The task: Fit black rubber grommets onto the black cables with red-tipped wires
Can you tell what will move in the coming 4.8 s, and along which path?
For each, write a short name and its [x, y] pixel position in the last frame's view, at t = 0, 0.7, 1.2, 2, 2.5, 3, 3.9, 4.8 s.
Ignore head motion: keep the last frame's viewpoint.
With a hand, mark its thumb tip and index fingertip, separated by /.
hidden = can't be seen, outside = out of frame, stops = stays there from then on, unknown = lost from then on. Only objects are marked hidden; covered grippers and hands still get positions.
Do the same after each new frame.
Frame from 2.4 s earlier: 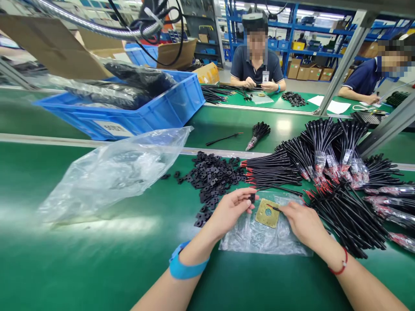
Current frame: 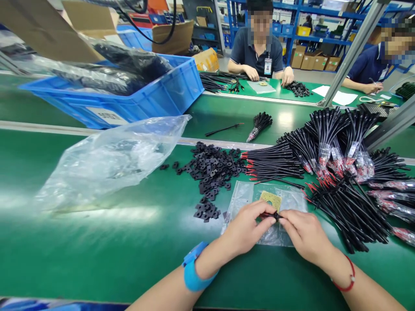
black cable with red-tipped wires: [287, 220] [369, 196] [365, 193] hidden hidden hidden hidden hidden
black rubber grommet: [276, 216] [358, 183] [355, 181] hidden hidden hidden hidden hidden
black cable with red-tipped wires: hidden hidden hidden [279, 174] [291, 208] [289, 214] [291, 216] [290, 219]
black rubber grommet: hidden hidden hidden hidden [246, 183] [264, 198] [266, 201] [274, 213]
left hand: [272, 219]/[277, 218] [255, 194]/[259, 186] [242, 185]/[245, 178] [230, 189]/[229, 187] [247, 190]/[249, 180] [263, 204]/[270, 196] [264, 205]/[272, 198] [276, 219]/[273, 214]
right hand: [283, 220]/[279, 226] [362, 192]/[358, 186] [353, 187]/[351, 181] [279, 178]/[273, 172] [295, 212]/[282, 205] [290, 216]/[278, 210] [287, 216]/[277, 210] [289, 221]/[283, 221]

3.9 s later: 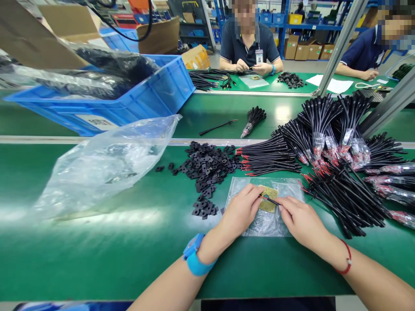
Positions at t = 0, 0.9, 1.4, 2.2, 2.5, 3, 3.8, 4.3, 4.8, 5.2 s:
black cable with red-tipped wires: [287, 207] [286, 211] [285, 219] [285, 218] [337, 189] [366, 174] hidden hidden hidden hidden
black rubber grommet: [261, 194] [269, 205] [275, 217] [276, 218] [322, 177] [355, 166] hidden hidden hidden hidden
black cable with red-tipped wires: hidden hidden hidden hidden hidden hidden [267, 164] [285, 198] [287, 201] [285, 206]
black rubber grommet: hidden hidden hidden hidden hidden hidden hidden [216, 175] [253, 188] [260, 194]
left hand: [259, 198]/[267, 191] [270, 211]/[268, 206] [272, 219]/[279, 220] [272, 219]/[278, 220] [251, 193]/[252, 181] [234, 178]/[235, 173] [216, 182]/[216, 180] [219, 180]/[221, 176] [256, 191]/[255, 188] [261, 195]/[261, 193]
right hand: [283, 208]/[273, 203] [283, 212]/[279, 213] [281, 215]/[283, 230] [277, 217]/[283, 232] [326, 188]/[322, 186] [359, 172]/[354, 165] [267, 164]/[264, 164] [291, 202]/[274, 194] [287, 202]/[278, 201] [286, 208]/[275, 205]

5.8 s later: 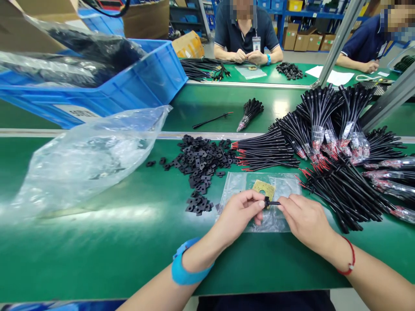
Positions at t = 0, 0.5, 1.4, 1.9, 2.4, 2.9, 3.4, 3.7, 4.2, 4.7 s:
black cable with red-tipped wires: [283, 204] [281, 214] [281, 212] [282, 217] [339, 188] [358, 176] hidden hidden hidden hidden
black rubber grommet: [267, 202] [264, 211] [271, 209] [273, 214] [326, 174] [345, 168] hidden hidden hidden hidden
black cable with red-tipped wires: hidden hidden hidden hidden hidden hidden hidden [265, 162] [270, 176] [280, 194]
black rubber grommet: hidden hidden hidden hidden hidden hidden hidden hidden [222, 173] [252, 188]
left hand: [268, 203]/[265, 203] [265, 215]/[270, 217] [267, 214]/[273, 214] [267, 216]/[275, 217] [241, 184]/[236, 166] [227, 173]/[215, 156] [207, 172]/[208, 166] [213, 176]/[216, 173] [222, 178]/[226, 173] [250, 191]/[256, 185]
right hand: [281, 208]/[277, 208] [278, 208]/[284, 226] [275, 212]/[274, 221] [276, 214]/[281, 225] [327, 186]/[327, 182] [347, 173]/[350, 171] [277, 180]/[272, 171] [266, 163]/[263, 163] [290, 187]/[270, 177] [284, 196]/[277, 196]

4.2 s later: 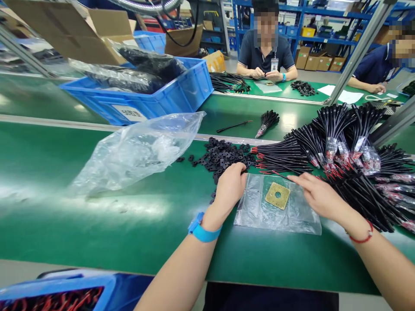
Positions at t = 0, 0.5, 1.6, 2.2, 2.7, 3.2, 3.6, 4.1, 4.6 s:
black cable with red-tipped wires: [287, 177] [294, 196] [298, 201] [301, 209] [299, 208] [302, 213] [313, 212] [343, 201] hidden
black rubber grommet: [244, 171] [271, 186] [284, 195] [289, 206] [289, 204] [293, 209] [301, 205] [331, 195] hidden
left hand: [244, 175]/[248, 172] [270, 189]/[275, 184] [287, 197]/[282, 196] [289, 207]/[293, 206] [286, 207]/[293, 205] [287, 210]/[294, 211] [271, 192]/[277, 176] [250, 176]/[254, 168] [220, 175]/[225, 174]
right hand: [306, 189]/[288, 178] [298, 198]/[291, 198] [300, 203]/[293, 202] [298, 207]/[301, 224] [293, 206]/[291, 218] [293, 210]/[295, 223] [307, 210]/[305, 213] [331, 200]/[333, 194] [283, 179]/[280, 174]

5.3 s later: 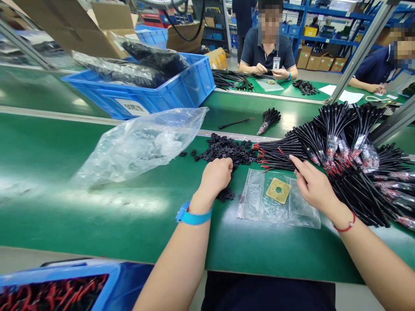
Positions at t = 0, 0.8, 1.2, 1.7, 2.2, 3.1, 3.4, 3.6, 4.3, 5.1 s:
black cable with red-tipped wires: [298, 169] [298, 192] [299, 196] [298, 195] [295, 205] [299, 205] [299, 200] [300, 201] [315, 200] hidden
black rubber grommet: hidden [273, 179] [277, 182] [283, 190] [285, 197] [291, 201] [291, 194] [291, 197] [304, 191] hidden
left hand: [229, 170]/[232, 172] [275, 181]/[276, 178] [280, 183]/[281, 181] [285, 193]/[282, 192] [283, 199]/[290, 201] [287, 202]/[295, 204] [291, 198]/[288, 193] [293, 202]/[291, 197] [287, 193]/[285, 182] [228, 176]/[231, 175]
right hand: [300, 177]/[289, 159] [300, 194]/[291, 192] [300, 197]/[290, 195] [298, 198]/[291, 197] [294, 202]/[298, 218] [293, 202]/[294, 216] [296, 200]/[292, 203] [294, 202]/[294, 215] [311, 199]/[306, 197] [295, 186]/[296, 187]

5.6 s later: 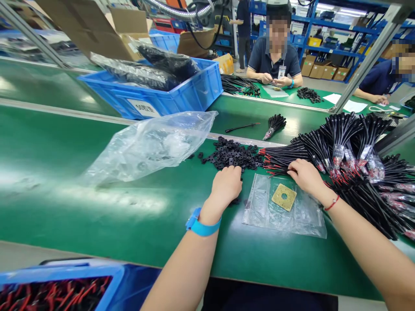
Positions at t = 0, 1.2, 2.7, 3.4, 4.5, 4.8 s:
yellow square plate with hole: [284, 197] [289, 178] [283, 194] stops
black cable with red-tipped wires: [291, 170] [306, 198] [302, 201] [300, 202] [307, 209] [306, 212]
black rubber grommet: hidden [279, 185] [276, 184] [282, 188] [295, 204] [298, 209]
left hand: [239, 181]/[241, 179] [280, 189]/[282, 182] [276, 188]/[279, 183] [281, 191]/[283, 190] [298, 209]/[296, 205] [298, 211]/[302, 211]
right hand: [290, 170]/[290, 170] [308, 201]/[299, 195] [302, 203]/[293, 198] [300, 203]/[290, 197] [305, 209]/[305, 222] [300, 209]/[299, 224]

